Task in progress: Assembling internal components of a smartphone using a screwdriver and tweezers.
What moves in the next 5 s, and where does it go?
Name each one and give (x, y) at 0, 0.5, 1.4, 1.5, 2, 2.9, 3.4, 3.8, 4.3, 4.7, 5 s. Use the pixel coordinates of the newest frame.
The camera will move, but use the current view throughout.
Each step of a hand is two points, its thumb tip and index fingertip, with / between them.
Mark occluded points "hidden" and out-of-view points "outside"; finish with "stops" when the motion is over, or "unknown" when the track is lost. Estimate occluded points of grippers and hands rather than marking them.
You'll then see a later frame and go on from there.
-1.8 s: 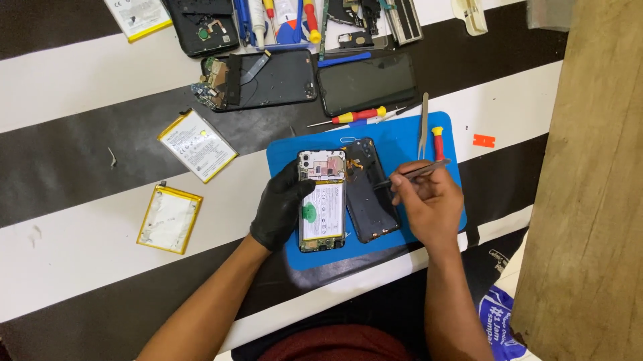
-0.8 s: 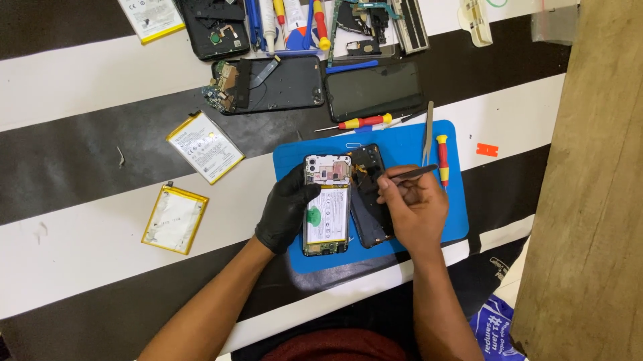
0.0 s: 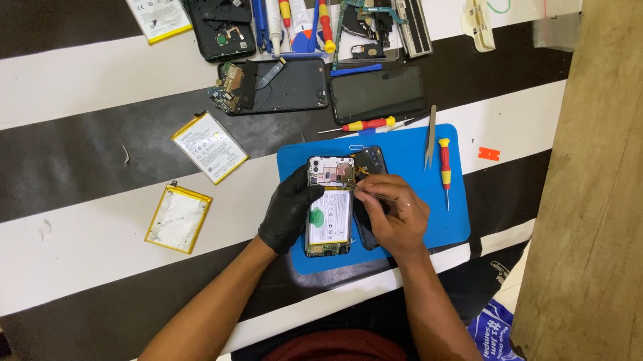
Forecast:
right hand: (363, 188)/(367, 186) (365, 186)/(368, 184) (374, 193)/(379, 189) (373, 199)/(378, 197) (368, 198)/(373, 196) (375, 190)/(379, 187) (372, 188)/(377, 186) (368, 189)/(374, 187) (371, 183)/(374, 182) (370, 190)/(374, 188) (369, 190)/(373, 187)

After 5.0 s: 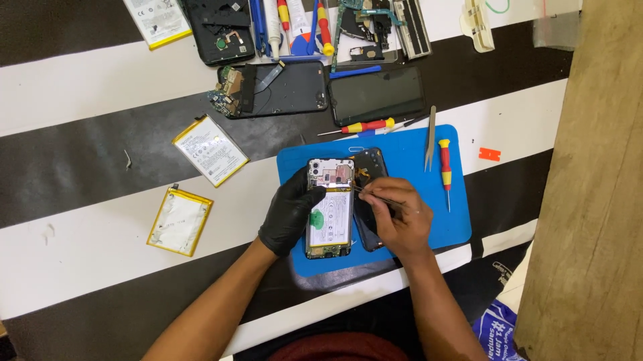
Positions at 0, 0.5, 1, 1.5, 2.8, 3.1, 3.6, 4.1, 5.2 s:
dark metal tweezers: (386, 201) (376, 216) (377, 211) (373, 216) (366, 209) (367, 209) (381, 216) (383, 205) (361, 183)
right hand: (369, 191)/(373, 189) (359, 203)/(362, 204) (361, 201)/(367, 203) (360, 205)/(361, 208) (356, 205)/(359, 214) (357, 204)/(359, 214) (363, 203)/(366, 207) (363, 195)/(367, 197) (342, 187)/(339, 177)

